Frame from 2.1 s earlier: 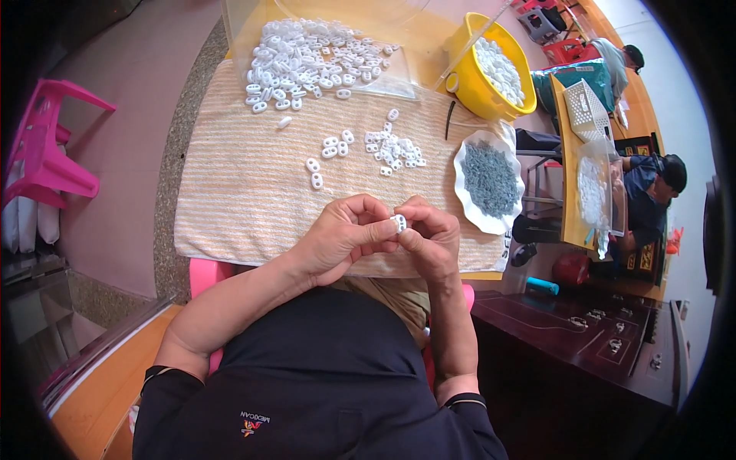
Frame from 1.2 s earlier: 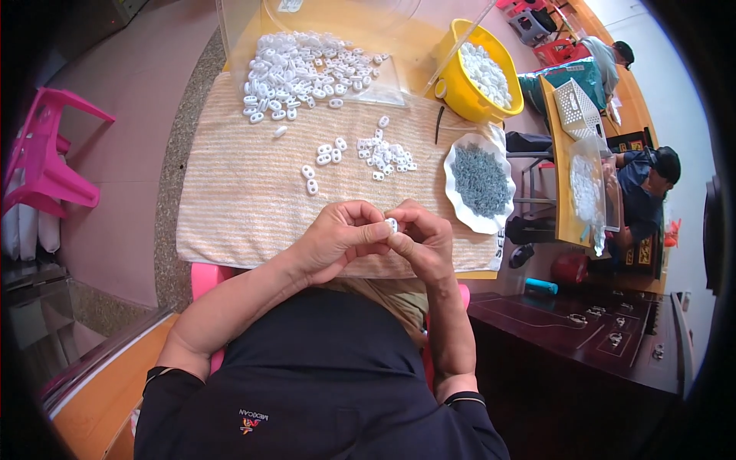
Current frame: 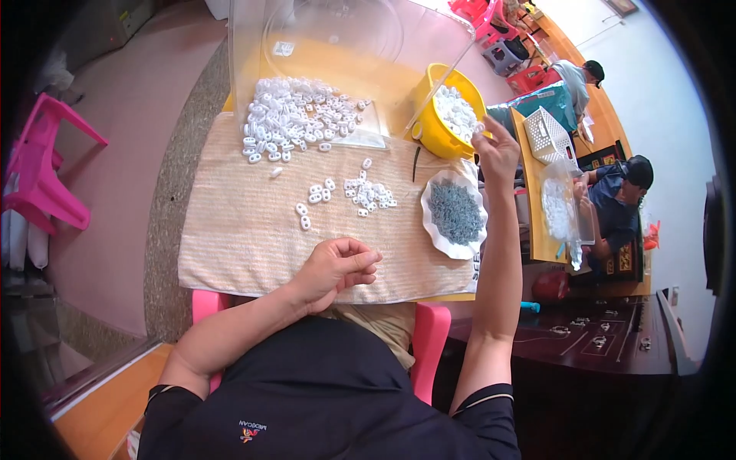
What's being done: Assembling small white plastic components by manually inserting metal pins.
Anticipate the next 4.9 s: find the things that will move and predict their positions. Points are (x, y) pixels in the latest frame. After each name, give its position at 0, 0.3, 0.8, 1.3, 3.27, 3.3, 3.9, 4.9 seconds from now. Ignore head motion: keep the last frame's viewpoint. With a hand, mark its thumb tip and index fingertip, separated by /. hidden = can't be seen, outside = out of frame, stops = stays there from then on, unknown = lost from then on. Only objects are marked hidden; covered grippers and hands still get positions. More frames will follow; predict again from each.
small white two-hole insert: (393, 204) (393, 204) (393, 204) hidden (363, 245) stops
left hand: (371, 256)/(372, 256) (372, 256)/(373, 257) (375, 260)/(377, 261) (375, 258)/(376, 259) (359, 240)/(360, 238) stops
right hand: (476, 133)/(482, 119) (472, 144)/(475, 136) (400, 210)/(400, 197) (395, 210)/(398, 210) (428, 235)/(440, 224) (428, 235)/(440, 224) (424, 232)/(436, 223) (437, 230)/(444, 221)

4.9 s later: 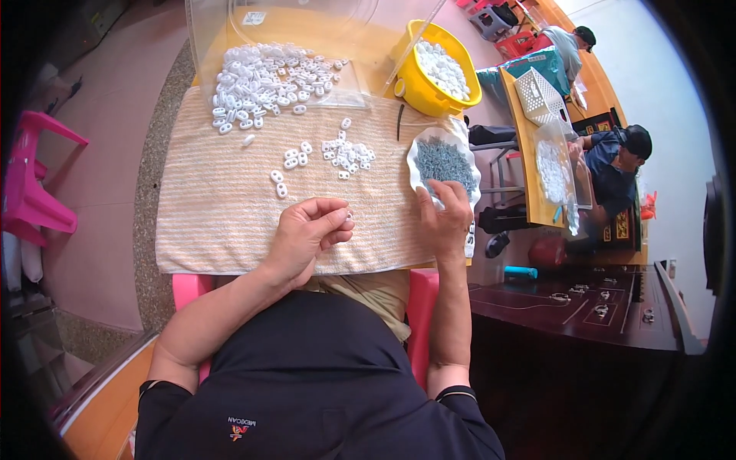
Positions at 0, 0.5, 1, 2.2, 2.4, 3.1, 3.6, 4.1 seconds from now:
small white two-hole insert: (348, 214) (350, 216) (351, 219) (352, 219) (352, 220) (352, 218) (353, 219) (358, 225)
right hand: (427, 192)/(435, 182) (428, 200)/(437, 189) (423, 205)/(436, 191) (429, 208)/(432, 204) (430, 207)/(432, 204) (414, 208)/(417, 199) (414, 205)/(415, 202) (389, 215)/(390, 215)

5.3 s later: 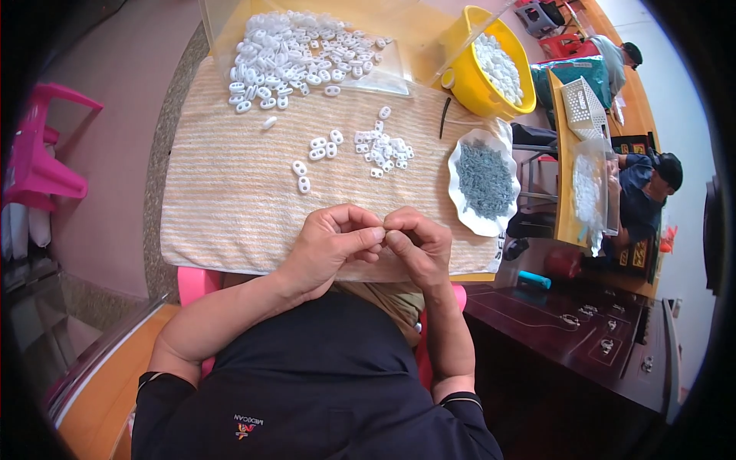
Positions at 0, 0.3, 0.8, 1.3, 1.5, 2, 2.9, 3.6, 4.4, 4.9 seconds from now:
small white two-hole insert: (382, 227) (381, 226) (379, 225) (379, 227) (380, 227) (379, 229) (378, 227) (380, 222) (403, 267) (402, 257)
small metal spring pin: hidden (388, 226) (385, 226) (386, 227) (387, 227) (384, 229) hidden (388, 220) (401, 240) (411, 255)
white oval two-hole shell: (304, 184) (304, 184) (304, 184) (304, 184) (304, 184) (304, 184) (304, 184) (304, 184) (299, 185) (341, 195)
left hand: (377, 231)/(379, 225) (375, 226)/(382, 218) (373, 227)/(381, 219) (373, 229)/(379, 220) (375, 228)/(380, 221) (375, 230)/(381, 223) (374, 231)/(379, 223) (373, 224)/(379, 214) (396, 270)/(404, 257) (395, 265)/(402, 253)
right hand: (387, 233)/(385, 227) (390, 226)/(388, 224) (387, 227)/(386, 226) (391, 226)/(389, 224) (391, 225)/(389, 224) (388, 229)/(386, 227) (387, 228)/(384, 229) (397, 194)/(395, 184) (310, 195)/(316, 180) (366, 207)/(370, 192)

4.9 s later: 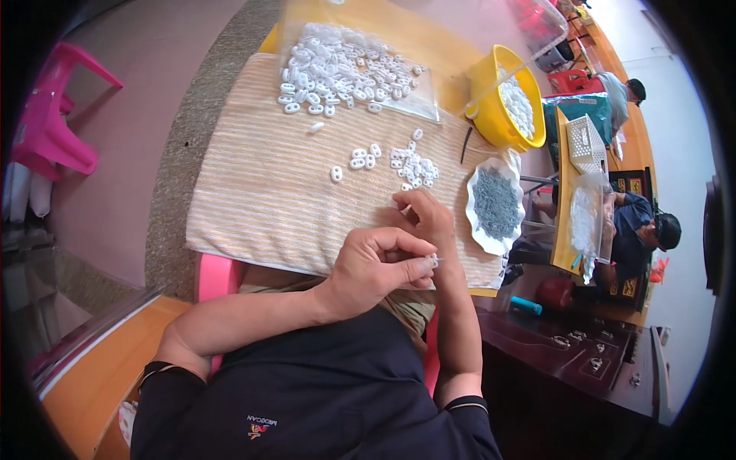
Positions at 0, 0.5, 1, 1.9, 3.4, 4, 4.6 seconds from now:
small white two-hole insert: (432, 261) (413, 231) (399, 215) (401, 218) (402, 225) stops
small metal spring pin: (440, 260) (421, 228) hidden hidden hidden hidden hidden
white oval two-hole shell: (379, 202) (419, 216) (418, 219) (427, 220) (417, 208) (416, 211) (421, 219)
left hand: (426, 267)/(432, 258) (406, 233)/(409, 223) (395, 218)/(396, 209) (396, 219)/(397, 211) (399, 224)/(401, 219) stops
right hand: (394, 217)/(400, 204) (433, 225)/(433, 212) (419, 222)/(421, 211) (430, 226)/(425, 214) (412, 232)/(410, 221) (411, 232)/(409, 227) (414, 233)/(412, 213)

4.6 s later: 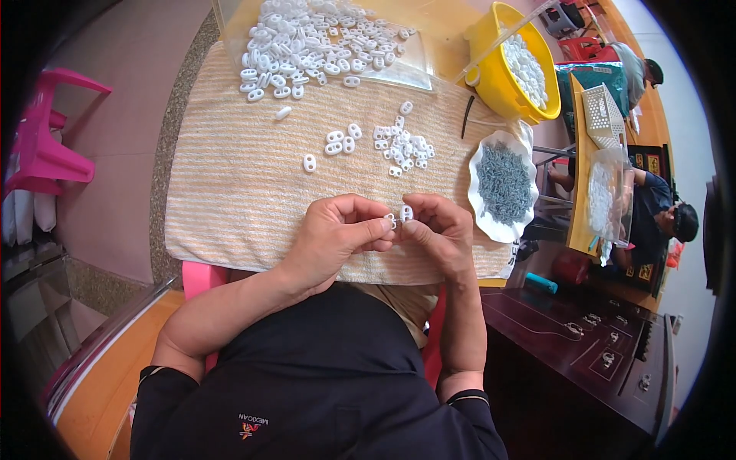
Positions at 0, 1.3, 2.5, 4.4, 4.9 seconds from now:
white oval two-hole shell: (406, 214) (406, 218) hidden (402, 231) (420, 219)
left hand: (383, 221)/(387, 215) (386, 221)/(389, 215) (386, 224)/(390, 217) (396, 237)/(391, 233) (394, 227)/(392, 229)

